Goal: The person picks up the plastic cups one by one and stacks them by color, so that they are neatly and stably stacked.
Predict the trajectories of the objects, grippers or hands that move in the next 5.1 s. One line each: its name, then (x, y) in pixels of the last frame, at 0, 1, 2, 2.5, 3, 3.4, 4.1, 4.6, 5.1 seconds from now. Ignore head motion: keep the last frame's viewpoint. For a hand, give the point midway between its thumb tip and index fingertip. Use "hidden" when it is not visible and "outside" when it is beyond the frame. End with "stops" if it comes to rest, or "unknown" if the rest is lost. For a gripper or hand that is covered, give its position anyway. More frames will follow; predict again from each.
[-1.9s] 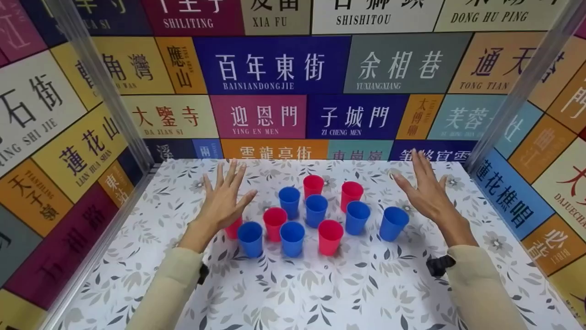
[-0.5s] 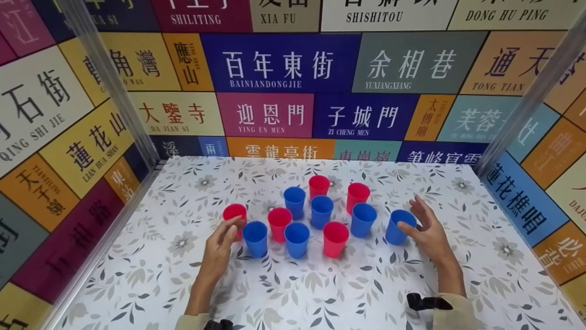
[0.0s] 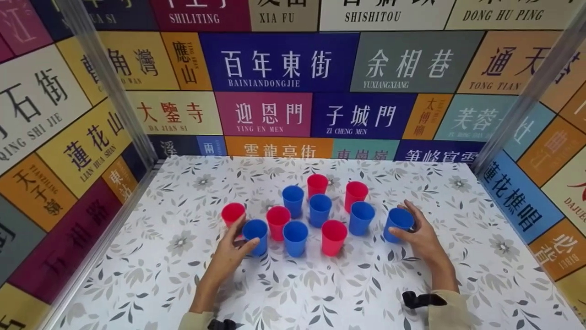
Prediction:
blue plastic cup: (255, 237) (255, 236) (282, 200) (315, 190) (341, 189) (361, 187) (397, 194) (404, 204) (401, 211)
left hand: (258, 220) (261, 227) (289, 192) (322, 182) (348, 178) (368, 177) (402, 183) (412, 194) (407, 202)

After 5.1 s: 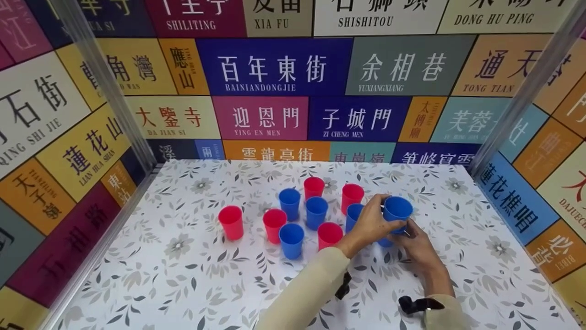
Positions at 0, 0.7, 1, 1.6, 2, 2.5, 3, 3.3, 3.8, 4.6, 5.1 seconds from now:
blue plastic cup: (396, 213) (393, 225) stops
left hand: (402, 204) (399, 203) (396, 204) (376, 202) (362, 211) (323, 208) (298, 215) (291, 221) (286, 227) (290, 234) (294, 233)

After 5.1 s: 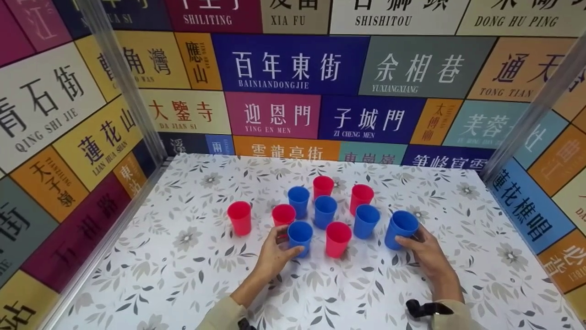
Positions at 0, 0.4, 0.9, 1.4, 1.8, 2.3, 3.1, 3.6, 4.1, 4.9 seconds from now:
blue plastic cup: (299, 238) (301, 238) (306, 236) (318, 227) (328, 220) (357, 217) (396, 213) (411, 206) (412, 205) (405, 219)
left hand: (302, 232) (307, 231) (312, 229) (324, 220) (335, 212) (362, 210) (401, 206) (418, 196) (420, 196) (416, 207)

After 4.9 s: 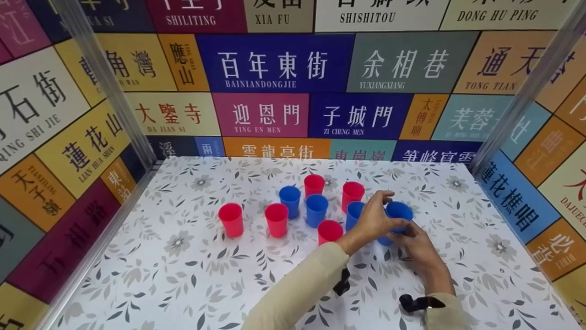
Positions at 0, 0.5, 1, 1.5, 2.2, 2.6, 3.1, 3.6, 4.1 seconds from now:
blue plastic cup: (354, 214) (354, 214) (354, 214) (354, 214) (354, 214) (354, 214) (355, 218) (356, 218) (364, 221)
left hand: (406, 202) (393, 193) (372, 187) (364, 197) (364, 203) (364, 206) (363, 208) (364, 210) (367, 211)

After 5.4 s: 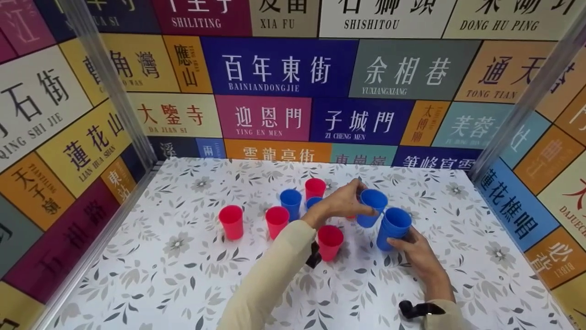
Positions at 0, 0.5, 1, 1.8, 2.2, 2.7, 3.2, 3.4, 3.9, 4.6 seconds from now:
blue plastic cup: (371, 207) (393, 195) (402, 199) (402, 209) (399, 216) stops
left hand: (379, 198) (398, 186) (407, 189) (408, 203) (404, 200) (392, 193) (365, 188) (352, 187) (336, 188) (328, 193)

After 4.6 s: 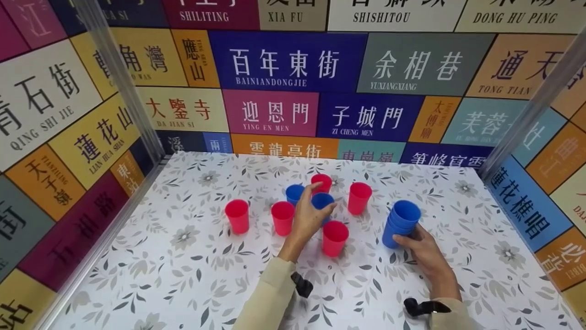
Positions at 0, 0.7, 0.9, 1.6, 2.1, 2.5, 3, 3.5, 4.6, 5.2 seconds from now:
blue plastic cup: (322, 206) (322, 206) (322, 206) (322, 206) (322, 206) (327, 198) (346, 185) (367, 181) (409, 188) (417, 194)
left hand: (334, 188) (331, 192) (330, 193) (328, 197) (329, 198) (334, 191) (352, 177) (372, 169) (415, 178) (423, 184)

